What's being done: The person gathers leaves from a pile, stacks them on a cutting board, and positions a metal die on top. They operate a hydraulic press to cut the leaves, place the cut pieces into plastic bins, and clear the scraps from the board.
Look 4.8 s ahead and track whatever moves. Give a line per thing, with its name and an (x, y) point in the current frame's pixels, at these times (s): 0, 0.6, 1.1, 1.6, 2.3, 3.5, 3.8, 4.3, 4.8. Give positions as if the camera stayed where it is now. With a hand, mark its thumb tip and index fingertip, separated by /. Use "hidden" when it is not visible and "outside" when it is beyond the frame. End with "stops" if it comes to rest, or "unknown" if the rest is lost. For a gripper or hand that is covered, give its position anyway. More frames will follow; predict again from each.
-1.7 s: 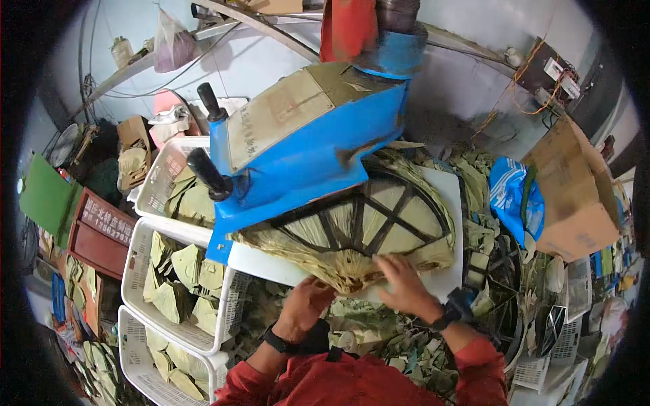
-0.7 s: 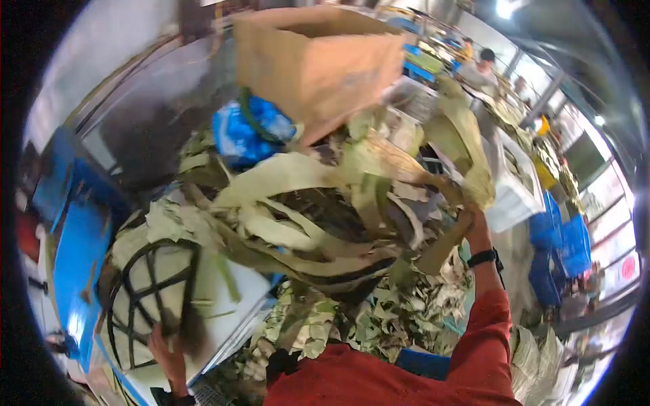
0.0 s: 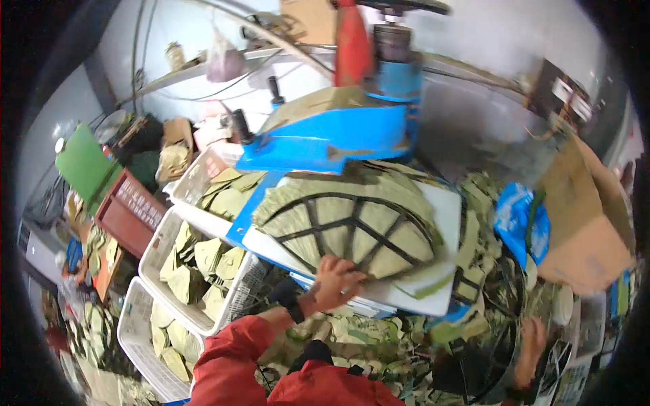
fan-shaped metal die with several spokes: (350, 231) (293, 210) (293, 210) (338, 238) (340, 236) (539, 365) (529, 346) (534, 358) (534, 358)
curved leaf offcuts: (361, 185) (298, 187) (239, 247) hidden hidden hidden hidden hidden hidden
stack of cut leaf wedges: (345, 231) (344, 241) (344, 241) (344, 241) (344, 241) (344, 241) (344, 241) (371, 272) (324, 223)
left hand: (357, 291)/(362, 276) (277, 199)/(271, 194) (240, 255)/(246, 249) (329, 290)/(328, 268) (368, 277)/(354, 263) (366, 333)/(366, 330) (381, 254)/(384, 243) (375, 253)/(390, 221) (271, 182)/(283, 185)
right hand: (529, 335)/(528, 326) (334, 199)/(349, 201) (270, 230)/(268, 225) (375, 243)/(380, 236) (364, 244)/(371, 238) (531, 374)/(533, 376) (526, 371)/(530, 367) (378, 320)/(384, 311) (320, 277)/(327, 250)

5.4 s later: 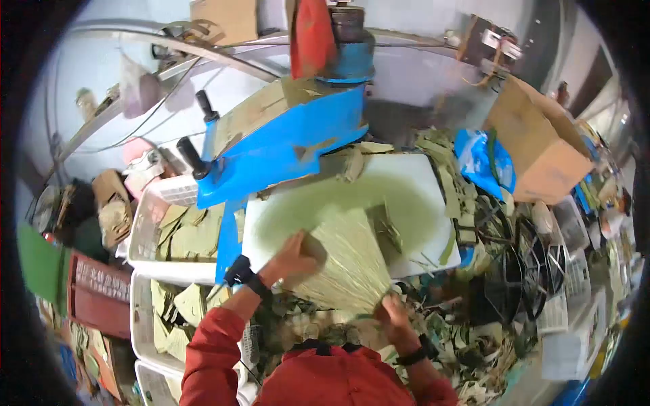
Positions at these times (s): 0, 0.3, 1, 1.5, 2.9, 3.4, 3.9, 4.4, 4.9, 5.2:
stack of cut leaf wedges: (345, 262) (356, 282) (221, 334) (217, 350) stops
left hand: (313, 261)/(299, 230) (313, 303)/(288, 271) (222, 379)/(225, 378) (229, 392)/(233, 391) outside outside unknown
right hand: (378, 311)/(381, 294) (388, 307)/(386, 296) (211, 323)/(210, 314) (198, 332)/(196, 323) unknown

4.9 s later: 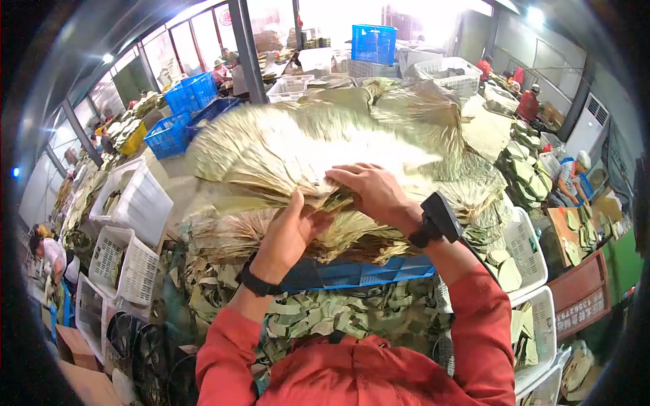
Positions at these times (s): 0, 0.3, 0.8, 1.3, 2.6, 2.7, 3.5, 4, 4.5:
thin bunch of pale dried leaves: (305, 157) (296, 176) (310, 161) (344, 164) (336, 166) (345, 160) (315, 174) (292, 176) (274, 131)
left hand: (299, 194)/(320, 192) (294, 254)/(281, 221) (293, 249)/(277, 207) (276, 189)/(276, 177) (280, 194)/(282, 191) (280, 192)/(282, 190) (285, 220)/(303, 207) (274, 258)/(286, 236) (289, 229)/(315, 200)
right hand: (355, 189)/(332, 170) (353, 200)/(335, 182) (355, 176)/(334, 156) (361, 203)/(360, 181) (392, 251)/(396, 245) (411, 245)/(416, 240) (363, 243)/(375, 210) (342, 212)/(326, 192) (351, 203)/(334, 170)

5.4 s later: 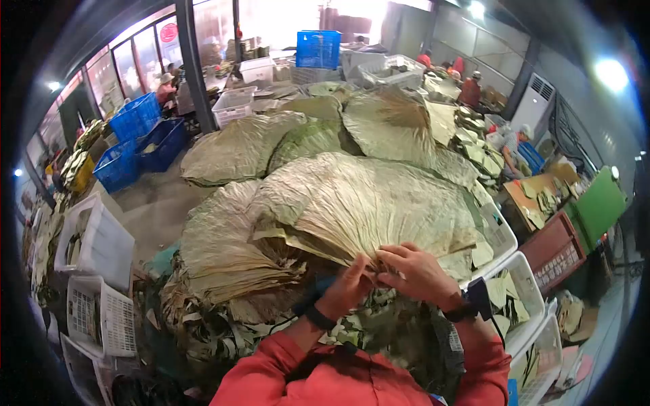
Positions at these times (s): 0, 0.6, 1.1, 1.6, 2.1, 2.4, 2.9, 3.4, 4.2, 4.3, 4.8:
thin bunch of pale dried leaves: (371, 213) (366, 209) (384, 179) (423, 206) (491, 258) (520, 242) (559, 306) (502, 392) hidden hidden hidden
left hand: (359, 253)/(386, 256) (371, 256)/(389, 254) (399, 236)/(414, 235) (415, 251)/(434, 254) (483, 290)/(486, 301) (505, 276)/(509, 284) (482, 315)/(476, 318) (469, 316)/(462, 317) (526, 271)/(521, 269) (522, 240)/(518, 233) (386, 162)/(377, 144)
right hand: (385, 278)/(382, 251) (385, 268)/(388, 248) (406, 258)/(403, 238) (426, 328)/(438, 296) (486, 315)/(478, 309) (504, 297)/(501, 288) (543, 321)/(543, 320) (513, 371)/(512, 376) (531, 252)/(529, 251) (535, 216)/(531, 213) (431, 133)/(433, 133)

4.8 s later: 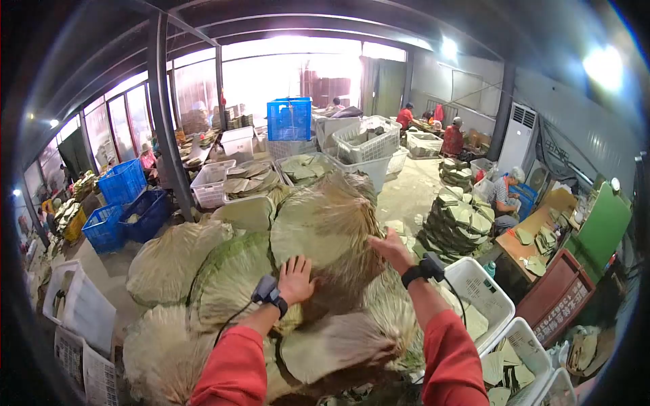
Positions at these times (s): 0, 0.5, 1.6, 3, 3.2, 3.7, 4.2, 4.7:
thick stack of folded leaves: (325, 233) (290, 219) (451, 222) hidden hidden hidden hidden hidden
left hand: (319, 282)/(308, 259) (318, 287)/(308, 265) (462, 279)/(445, 237) unknown
right hand: (373, 240)/(381, 235) (325, 245)/(332, 221) (478, 253)/(479, 237) unknown

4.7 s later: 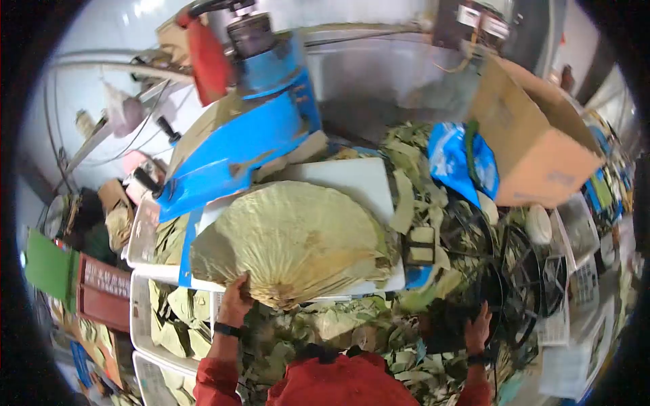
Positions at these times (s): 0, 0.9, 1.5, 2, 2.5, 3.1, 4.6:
blue press swing arm: (234, 147) (234, 147) (234, 147) (234, 147) (234, 147) (232, 155) (297, 193)
thick stack of folded leaves: (289, 242) (276, 248) (298, 238) (293, 237) (282, 239) (282, 239) hidden
fan-shaped metal die with cross brace: (479, 304) (259, 235) (268, 229) (268, 229) (268, 229) (268, 229) hidden
small rectangular metal die: (421, 246) (420, 246) (420, 246) (431, 247) (341, 229) (332, 231) hidden
left hand: (244, 276)/(249, 273) (243, 274)/(249, 275) (238, 264)/(248, 266) (237, 263)/(248, 270) (161, 226)/(169, 224) (125, 172)/(146, 166) (191, 246)/(196, 216)
right hand: (472, 321)/(487, 301) (269, 236)/(256, 230) (429, 247)/(436, 226) (440, 250)/(442, 240) (350, 236)/(354, 223) (336, 263)/(348, 250) (354, 222)/(338, 199)

